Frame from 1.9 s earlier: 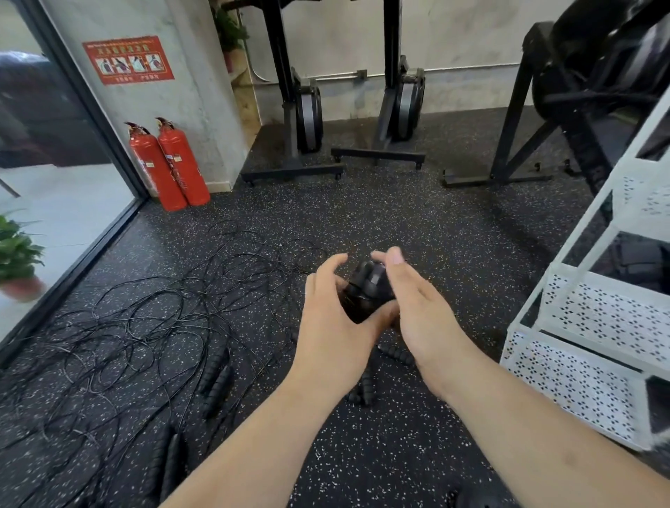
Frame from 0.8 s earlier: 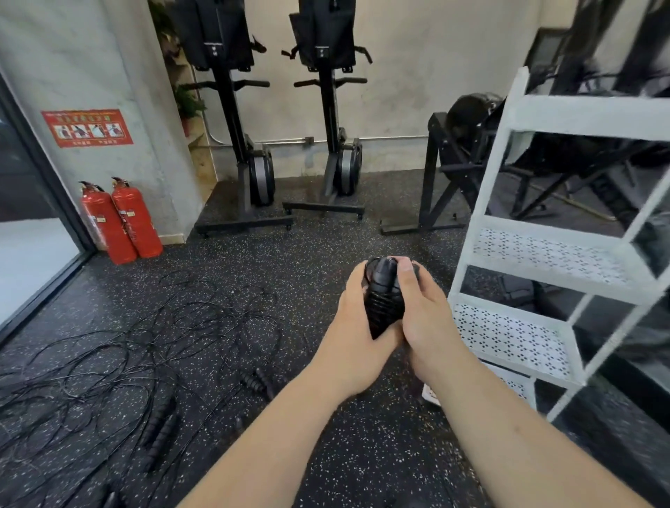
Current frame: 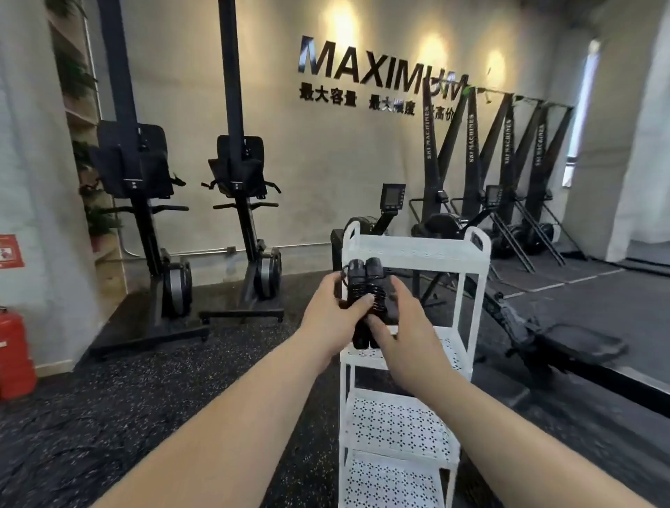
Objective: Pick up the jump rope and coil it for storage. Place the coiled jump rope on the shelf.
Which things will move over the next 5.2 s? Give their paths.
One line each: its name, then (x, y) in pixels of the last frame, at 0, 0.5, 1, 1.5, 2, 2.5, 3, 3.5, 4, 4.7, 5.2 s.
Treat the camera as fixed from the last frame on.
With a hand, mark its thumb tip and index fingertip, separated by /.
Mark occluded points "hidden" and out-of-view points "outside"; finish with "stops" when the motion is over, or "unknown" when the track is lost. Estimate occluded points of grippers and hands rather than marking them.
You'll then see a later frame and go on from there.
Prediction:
black jump rope with foam handles: (365, 299) (425, 243) (446, 233) (443, 241) (437, 251) hidden hidden hidden hidden hidden hidden
black jump rope with foam handles: outside outside outside outside outside outside outside outside outside outside (228, 452)
left hand: (371, 297)/(351, 274) (408, 246)/(402, 258) (398, 285)/(394, 246) (391, 285)/(387, 242) (280, 358)/(271, 311) outside/(175, 460) outside outside outside outside (182, 495)/(183, 479)
right hand: (370, 313)/(394, 274) (417, 263)/(439, 230) (447, 247)/(453, 239) (431, 250)/(449, 236) (298, 314)/(309, 300) (218, 484)/(228, 465) outside outside outside outside (220, 469)/(235, 460)

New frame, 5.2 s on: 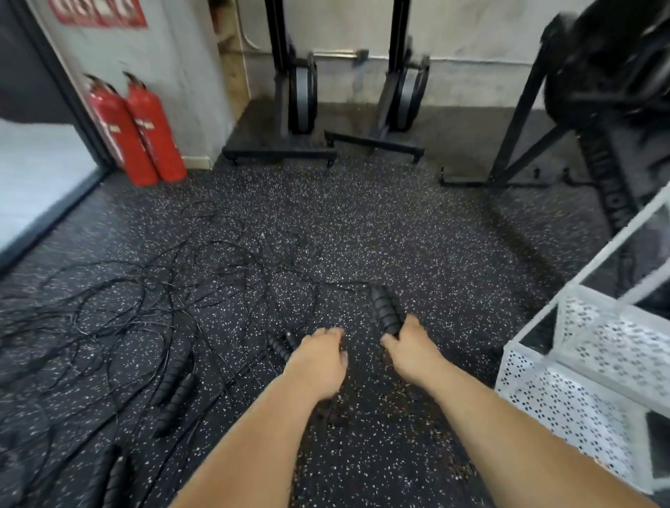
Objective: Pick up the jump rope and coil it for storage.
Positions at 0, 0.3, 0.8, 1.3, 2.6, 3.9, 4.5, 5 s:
black jump rope with foam handles: (388, 313) (470, 212) (559, 299) (363, 381) (377, 397) (293, 332) (246, 321) (343, 383)
left hand: (342, 350)/(338, 329) (375, 292)/(366, 267) outside (346, 401)/(357, 354) (392, 472)/(381, 377) (326, 379)/(329, 349) (278, 324)/(282, 288) (382, 397)/(387, 360)
right hand: (385, 334)/(399, 326) (471, 243)/(489, 232) outside (400, 458)/(405, 411) (440, 417)/(391, 360) (470, 325)/(458, 348) (457, 349)/(452, 372) (390, 383)/(387, 395)

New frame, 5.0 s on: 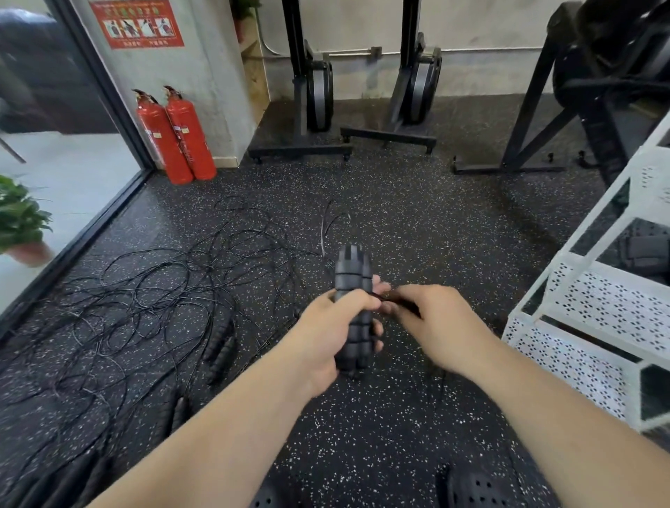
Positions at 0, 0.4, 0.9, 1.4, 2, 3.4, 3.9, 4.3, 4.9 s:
black jump rope with foam handles: (355, 311) (334, 301) (308, 285) (326, 291) (335, 295) (364, 314) (338, 296) (335, 289) (353, 302)
left hand: (379, 304)/(384, 285) (360, 294)/(353, 278) (332, 275)/(333, 258) (351, 286)/(352, 268) (360, 290)/(366, 271) (386, 309)/(395, 291) (363, 289)/(368, 270) (360, 281)/(366, 264) (348, 319)/(365, 273)
right hand: (387, 303)/(385, 312) (416, 284)/(414, 298) (426, 282)/(426, 303) (406, 292)/(408, 311) (406, 293)/(409, 311) (401, 296)/(410, 317) (401, 292)/(401, 310) (400, 285)/(399, 292) (427, 255)/(409, 247)

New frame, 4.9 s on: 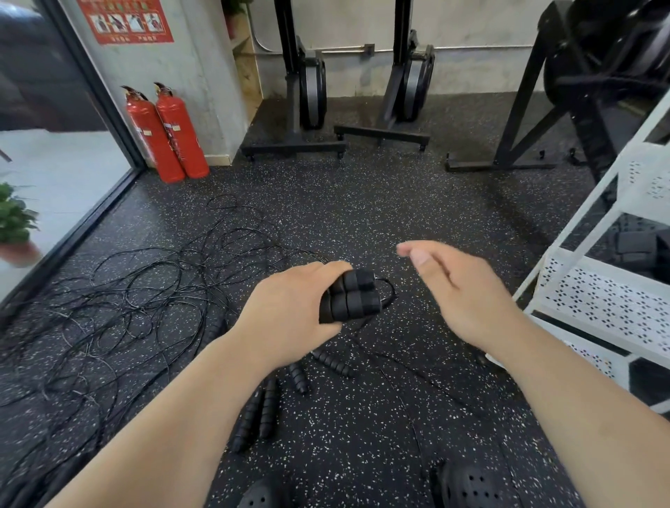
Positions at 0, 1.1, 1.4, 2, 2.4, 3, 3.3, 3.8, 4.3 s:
black jump rope with foam handles: (343, 299) (308, 279) (305, 285) (357, 290) (360, 305) (331, 288) (322, 296) (383, 355) (388, 323)
left hand: (339, 316)/(355, 269) (331, 251)/(329, 264) (312, 254)/(328, 255) (353, 318)/(339, 238) (363, 324)/(347, 278) (347, 304)/(325, 278) (330, 306)/(309, 282) (383, 369)/(378, 329) (388, 358)/(389, 312)
right hand: (417, 251)/(400, 243) (350, 293)/(342, 272) (330, 311)/(329, 268) (378, 275)/(368, 294) (377, 273)/(360, 310) (377, 309)/(368, 323) (362, 315)/(361, 314) (399, 323)/(407, 317) (391, 287)/(390, 311)

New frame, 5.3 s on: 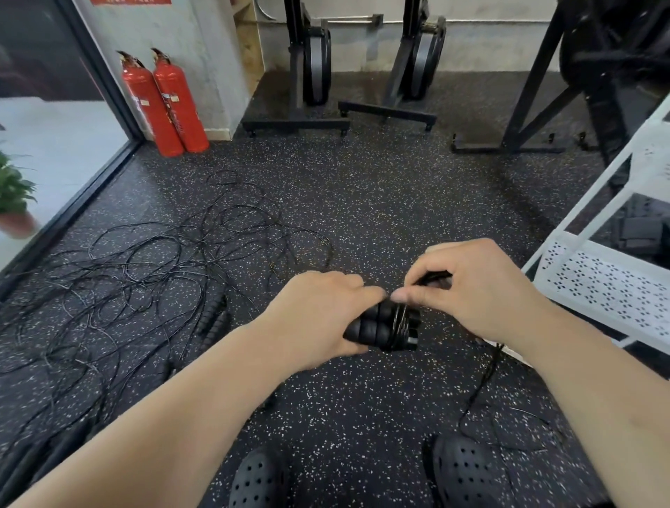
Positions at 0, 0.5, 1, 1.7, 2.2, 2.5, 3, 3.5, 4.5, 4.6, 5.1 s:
black jump rope with foam handles: (379, 324) (413, 305) (339, 257) (397, 332) (414, 290) (385, 261) (335, 260) (391, 335) (340, 259) (341, 269) (408, 340)
left hand: (377, 338)/(380, 295) (414, 335)/(413, 280) (340, 275)/(327, 250) (385, 352)/(378, 311) (406, 328)/(407, 277) (388, 291)/(373, 251) (344, 286)/(327, 247) (377, 351)/(393, 302) (344, 291)/(328, 252) (340, 299)/(333, 259) (383, 364)/(405, 314)
right hand: (394, 295)/(407, 294) (417, 256)/(436, 292) (362, 307)/(372, 334) (404, 298)/(410, 291) (413, 283)/(408, 281) (405, 271)/(398, 299) (374, 292)/(383, 303) (394, 317)/(417, 302) (385, 301)/(392, 316) (382, 301)/(395, 316) (421, 311)/(433, 297)

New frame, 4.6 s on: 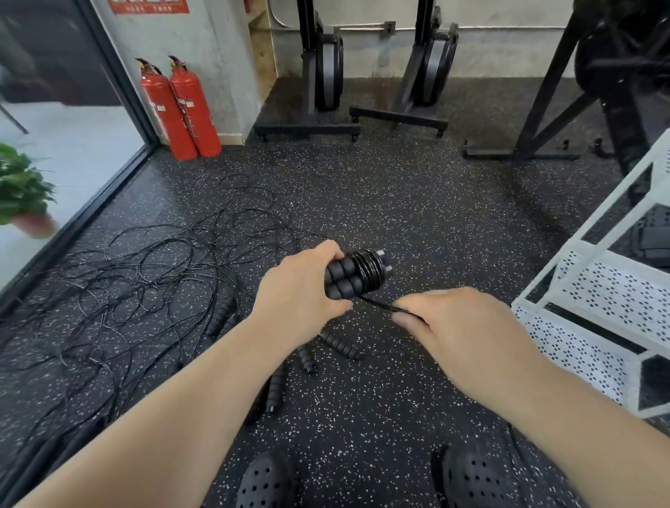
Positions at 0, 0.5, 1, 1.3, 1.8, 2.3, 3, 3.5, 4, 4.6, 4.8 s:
black jump rope with foam handles: (353, 275) (421, 348) (428, 357) (442, 345) (368, 264) (391, 321) (430, 288) (363, 273) (414, 337) (406, 313) (402, 296)
left hand: (351, 305)/(345, 265) (395, 373)/(417, 322) (403, 384)/(417, 331) (418, 380)/(428, 313) (372, 287)/(355, 256) (375, 352)/(384, 307) (408, 329)/(400, 275) (370, 298)/(351, 262) (396, 370)/(407, 313) (387, 307)/(381, 241) (385, 281)/(359, 250)
right hand: (395, 309)/(408, 324) (435, 320)/(447, 306) (429, 313)/(444, 303) (439, 293)/(442, 304) (396, 308)/(402, 328) (408, 301)/(410, 304) (449, 300)/(456, 324) (398, 320)/(402, 325) (414, 316)/(423, 304) (419, 293)/(430, 289) (414, 278)/(427, 278)

